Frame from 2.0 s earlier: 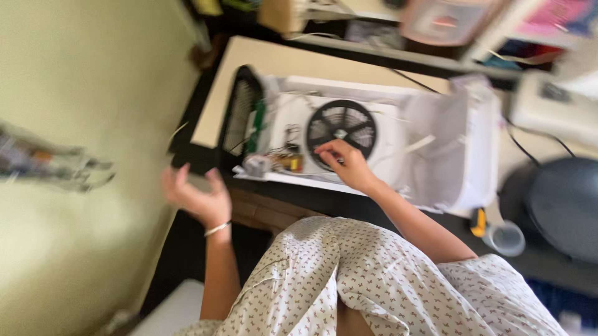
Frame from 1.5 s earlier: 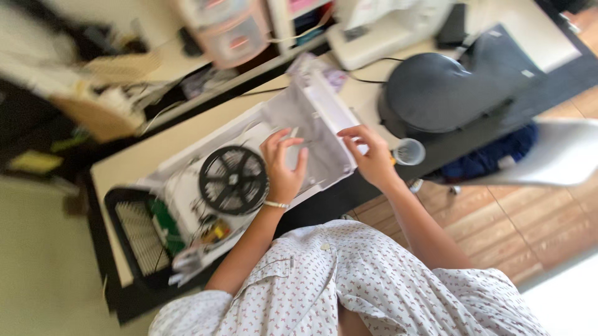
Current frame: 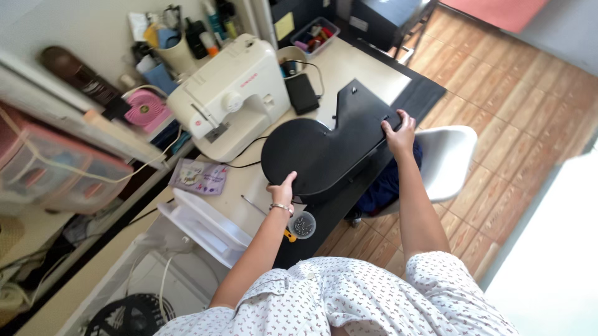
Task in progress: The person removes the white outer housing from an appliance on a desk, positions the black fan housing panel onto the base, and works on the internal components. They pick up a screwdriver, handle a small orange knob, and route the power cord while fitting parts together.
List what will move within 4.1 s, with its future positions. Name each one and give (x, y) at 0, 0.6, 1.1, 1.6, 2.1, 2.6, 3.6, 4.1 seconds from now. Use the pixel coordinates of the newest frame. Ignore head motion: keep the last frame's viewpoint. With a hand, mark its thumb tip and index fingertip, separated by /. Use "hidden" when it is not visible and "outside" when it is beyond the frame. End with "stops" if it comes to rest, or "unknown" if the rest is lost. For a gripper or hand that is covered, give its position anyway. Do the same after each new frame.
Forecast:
black fan housing panel: (329, 149) (272, 138) (79, 307) (83, 326) (141, 318) (159, 291) (189, 252) (184, 257)
left hand: (294, 173)/(273, 180) (210, 196)/(181, 191) outside outside outside outside (154, 314)/(122, 314) (149, 324)/(120, 323)
right hand: (380, 119)/(398, 106) (355, 96)/(381, 72) (194, 217)/(205, 180) (190, 243)/(201, 208) (231, 245)/(233, 220) (240, 225)/(242, 205) (255, 195)/(262, 183) (231, 176)/(253, 178)

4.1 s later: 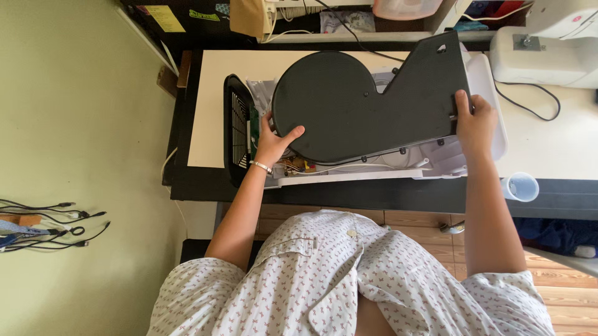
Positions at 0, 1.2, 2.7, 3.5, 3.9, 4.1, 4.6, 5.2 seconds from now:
black fan housing panel: (372, 112) (387, 117) (371, 61) (350, 97) (346, 100) (343, 98) (333, 96) (317, 99)
left hand: (301, 129)/(271, 111) (290, 115)/(269, 97) (294, 42)/outside (349, 59)/(346, 27) (267, 79)/(243, 75) (263, 98)/(261, 92) (252, 93)/(250, 90) (243, 99)/(240, 95)
right hand: (460, 91)/(464, 110) (507, 111)/(497, 120) (488, 107)/(476, 93) (453, 101)/(433, 109) (442, 94)/(422, 102) (437, 90)/(418, 98) (427, 88)/(407, 101) (409, 86)/(395, 102)

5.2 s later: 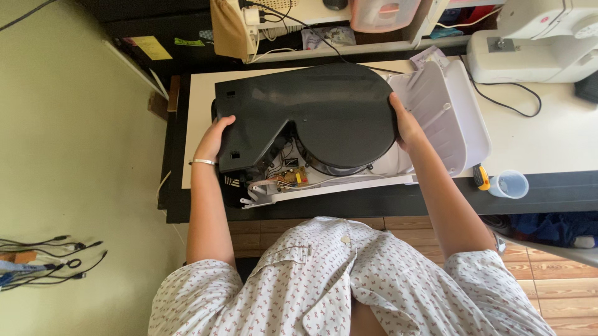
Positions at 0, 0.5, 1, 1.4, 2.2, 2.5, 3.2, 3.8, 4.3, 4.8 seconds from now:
black fan housing panel: (306, 112) (311, 114) (317, 115) (320, 114) (321, 119) (322, 119) (322, 118) (321, 119) (322, 118) (335, 106)
left hand: (234, 118)/(231, 114) (238, 120)/(236, 114) (242, 122)/(243, 118) (246, 120)/(246, 120) (249, 124)/(248, 125) (250, 123)/(250, 122) (251, 124)/(249, 125) (249, 124)/(250, 125) (248, 124)/(250, 124) (252, 120)/(255, 121)
right hand: (395, 93)/(383, 109) (398, 95)/(383, 101) (401, 92)/(388, 96) (403, 92)/(389, 98) (401, 94)/(387, 100) (401, 93)/(388, 100) (402, 93)/(388, 100) (401, 94)/(388, 101) (405, 93)/(391, 100) (423, 76)/(407, 87)

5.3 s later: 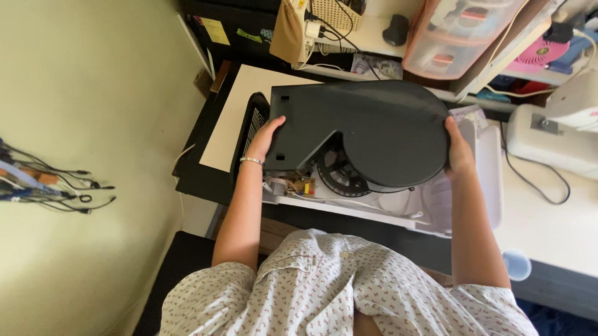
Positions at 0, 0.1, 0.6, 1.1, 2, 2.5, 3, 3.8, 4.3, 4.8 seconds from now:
black fan housing panel: (361, 127) (355, 123) (361, 119) (382, 129) (373, 136) (373, 133) (381, 132) (366, 124) (391, 124) (407, 112)
left hand: (281, 118)/(285, 120) (278, 112)/(282, 115) (284, 107)/(288, 103) (304, 112)/(305, 108) (296, 123)/(297, 119) (296, 120)/(297, 116) (305, 122)/(303, 118) (291, 115)/(289, 112) (303, 113)/(303, 103) (314, 100)/(324, 86)
right hand: (452, 121)/(434, 124) (446, 114)/(427, 117) (451, 120)/(432, 125) (478, 134)/(459, 136) (459, 141)/(445, 140) (464, 139)/(452, 138) (472, 134)/(459, 131) (455, 126)/(443, 124) (484, 130)/(469, 126) (506, 124)/(490, 120)

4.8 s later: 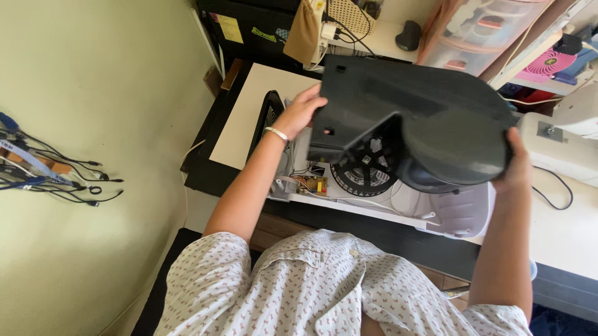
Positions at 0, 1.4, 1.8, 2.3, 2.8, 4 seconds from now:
black fan housing panel: (416, 116) (343, 127) (342, 135) (338, 138) (335, 125) (330, 136)
white power cord: (404, 212) (404, 212) (404, 212) (404, 212) (400, 199) (441, 206)
left hand: (325, 100)/(335, 88) (274, 114)/(268, 108) (276, 119)/(271, 113) (275, 125)/(268, 124) (258, 110)/(258, 114) (262, 111)/(254, 113)
right hand: (512, 131)/(495, 126) (426, 141)/(421, 139) (424, 147)/(420, 147) (418, 148)/(415, 146) (395, 184)/(396, 173) (472, 177)/(478, 164)

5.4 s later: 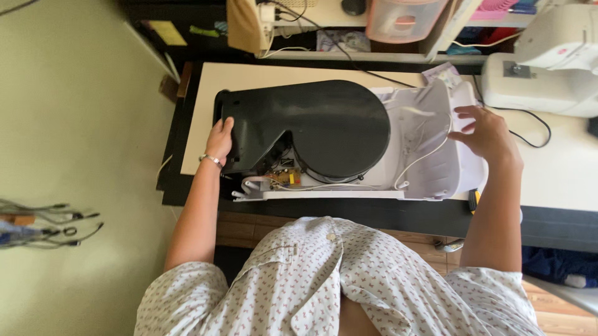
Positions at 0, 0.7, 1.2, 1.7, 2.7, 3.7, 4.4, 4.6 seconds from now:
black fan housing panel: (306, 125) (316, 126) (319, 129) (320, 128) (321, 124) (323, 125) stops
white power cord: (435, 149) (449, 140) stops
left hand: (231, 117)/(235, 122) (243, 115)/(239, 117) (248, 114)/(239, 116) (248, 116)/(240, 120) (250, 111)/(238, 114) (250, 113)/(239, 116) (251, 119)/(239, 124) (251, 120)/(239, 123)
right hand: (450, 136)/(456, 112) (362, 136)/(392, 106) (363, 137)/(389, 110) (364, 136)/(385, 110) (282, 175)/(287, 171) (287, 182)/(298, 172) stops

